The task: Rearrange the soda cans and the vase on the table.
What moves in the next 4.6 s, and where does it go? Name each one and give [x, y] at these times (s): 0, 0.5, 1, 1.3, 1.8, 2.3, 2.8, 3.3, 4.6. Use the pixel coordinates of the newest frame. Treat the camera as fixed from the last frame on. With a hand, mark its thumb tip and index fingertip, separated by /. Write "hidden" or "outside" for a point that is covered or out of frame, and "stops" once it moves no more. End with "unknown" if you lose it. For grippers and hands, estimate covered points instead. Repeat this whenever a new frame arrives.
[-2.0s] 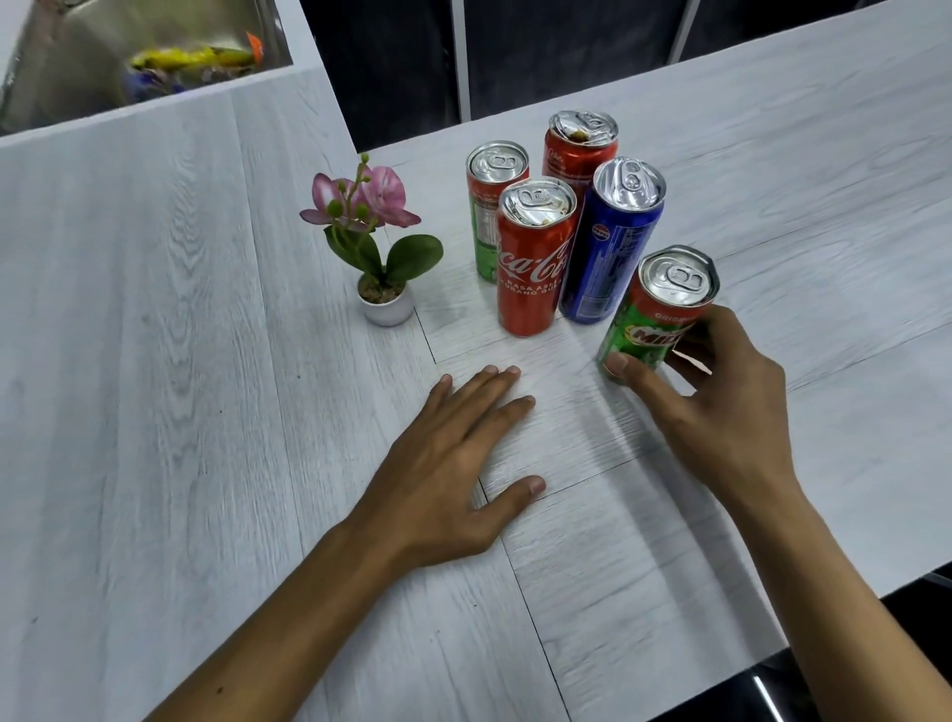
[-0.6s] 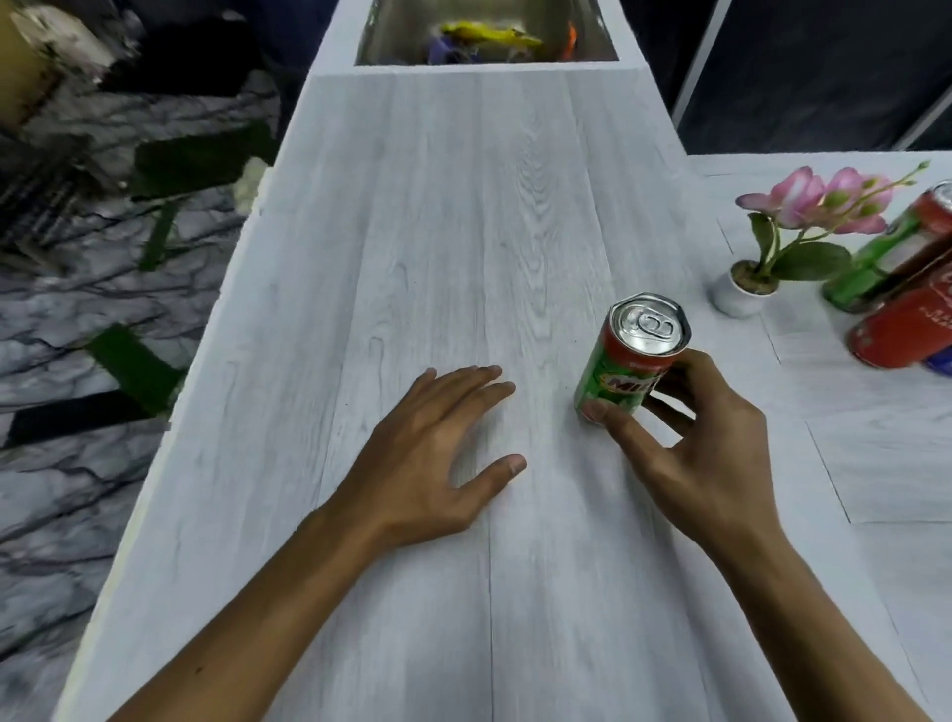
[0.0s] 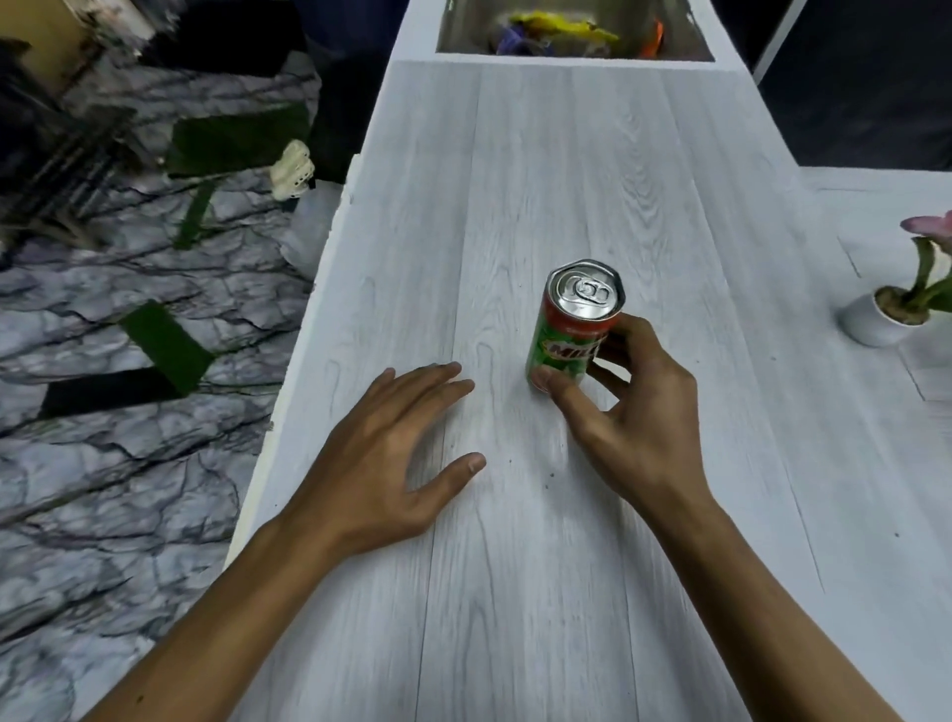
green Milo can: [573, 325] [482, 289] [457, 286] [456, 288] [457, 289] [435, 297] stops
left hand: [478, 454]/[468, 379] [424, 448]/[415, 373] [411, 465]/[403, 390] [413, 475]/[406, 399] [415, 477]/[408, 405] [456, 473]/[451, 401] [635, 476]/[627, 397] [901, 520]/[881, 426] outside
right hand: [540, 372]/[588, 313] [450, 327]/[495, 276] [426, 319]/[469, 274] [426, 322]/[469, 276] [423, 325]/[475, 275] [486, 360]/[534, 305] [691, 450]/[710, 382] outside outside

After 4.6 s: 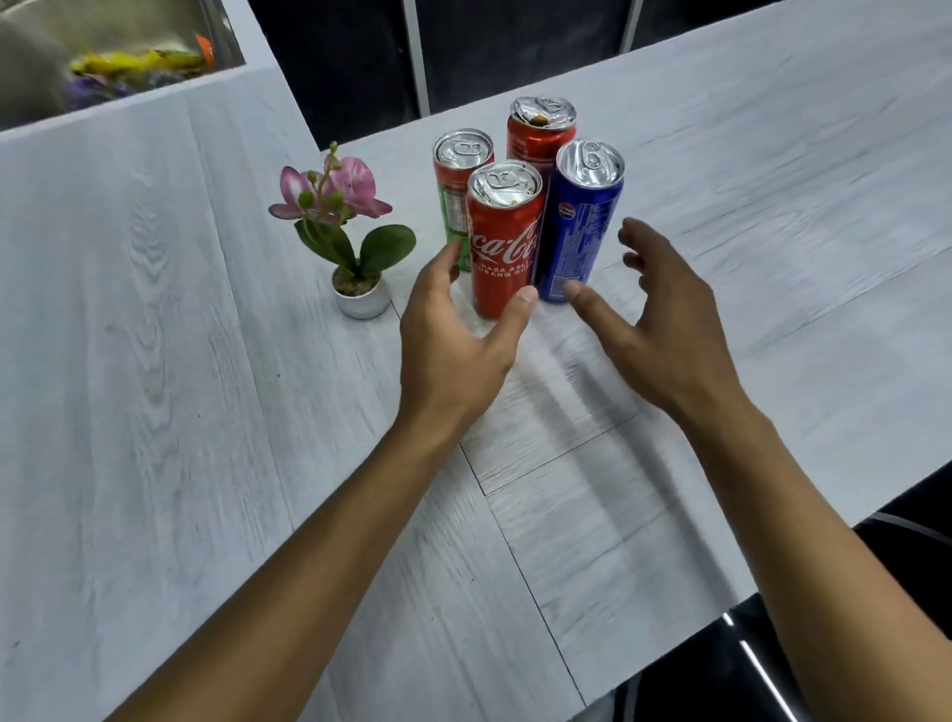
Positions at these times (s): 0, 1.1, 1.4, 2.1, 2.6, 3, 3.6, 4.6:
red Coca-Cola can: [503, 241] [500, 261] [451, 311] [72, 465] outside outside outside outside
blue Pepsi can: [579, 222] [578, 242] [555, 293] [244, 416] [8, 434] outside outside outside
left hand: [528, 283]/[457, 234] [527, 303]/[469, 257] [483, 359]/[424, 306] [137, 503]/[14, 472] outside outside outside outside
right hand: [569, 280]/[633, 215] [543, 296]/[586, 234] [518, 351]/[564, 283] [210, 502]/[250, 403] outside/[24, 418] outside outside/[10, 386] outside/[60, 389]

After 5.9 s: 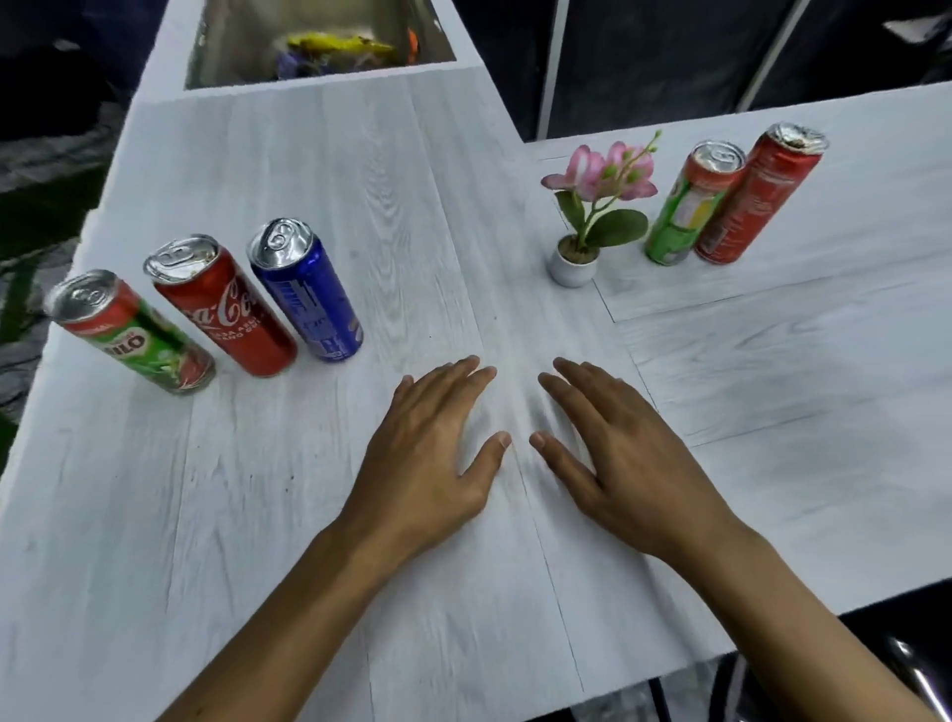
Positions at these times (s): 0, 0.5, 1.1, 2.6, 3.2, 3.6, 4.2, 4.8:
green Milo can: [693, 204] [693, 204] [693, 204] [705, 237] [577, 308] [436, 287] [398, 266] [394, 267]
red Coca-Cola can with dented top: [760, 195] [760, 195] [760, 195] [791, 243] [692, 301] [555, 279] [487, 250] [469, 251]
left hand: [513, 429]/[491, 354] [677, 406]/[655, 334] [758, 234]/[685, 176] [733, 264]/[688, 232] [612, 343]/[561, 295] [473, 317]/[419, 287] [428, 286]/[372, 266] [420, 287]/[367, 267]
right hand: [540, 437]/[547, 376] [709, 407]/[721, 358] [796, 235]/[838, 204] [749, 280]/[794, 243] [650, 352]/[696, 296] [520, 327]/[569, 271] [460, 291]/[506, 249] [446, 288]/[488, 249]

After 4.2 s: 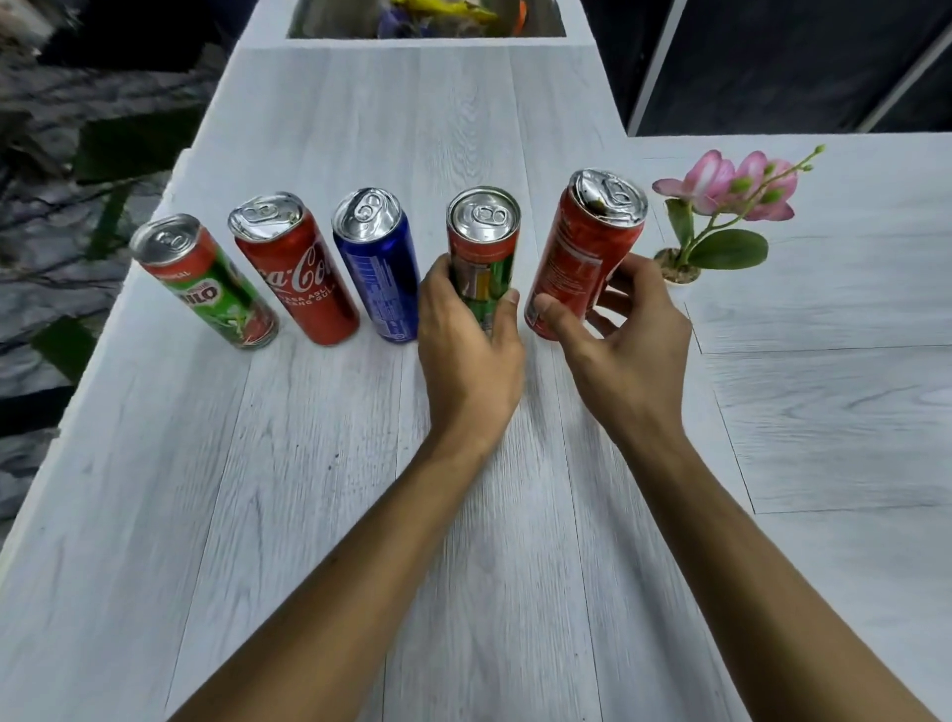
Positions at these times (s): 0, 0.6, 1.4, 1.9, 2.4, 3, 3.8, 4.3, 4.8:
red Coca-Cola can with dented top: [585, 255] [561, 252] [555, 257] stops
left hand: [510, 283]/[454, 251] [501, 283]/[448, 251] [499, 290]/[439, 257] [509, 328]/[434, 292] [588, 417]/[570, 362] [659, 407]/[645, 345] [689, 414]/[668, 349] [691, 432]/[661, 358] [694, 423]/[665, 355]
right hand: [546, 295]/[603, 256] [529, 289]/[581, 252] [522, 296]/[577, 254] [543, 305]/[591, 270] [611, 397]/[617, 355] [700, 397]/[714, 348] [677, 310]/[711, 269] [660, 287]/[686, 263] [673, 288]/[698, 268]

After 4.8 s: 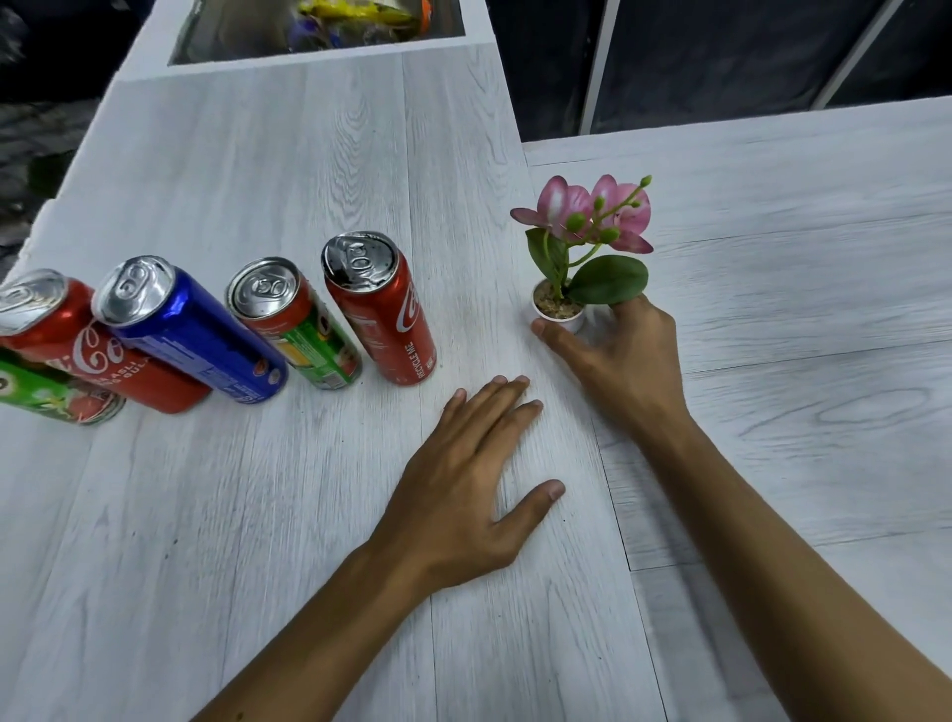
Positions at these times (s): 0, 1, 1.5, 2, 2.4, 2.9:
small white vase with pink orchid: [573, 263] [538, 386] [336, 443] [197, 441] [187, 436] [178, 437]
left hand: [556, 478]/[533, 397] [351, 603]/[357, 512] [156, 683]/[176, 565] [102, 690]/[123, 574] [124, 686]/[140, 570] [98, 694]/[119, 593]
right hand: [539, 321]/[573, 293] [498, 448]/[542, 407] [311, 507]/[372, 448] [178, 505]/[253, 439] [177, 496]/[237, 438] [169, 494]/[230, 435]

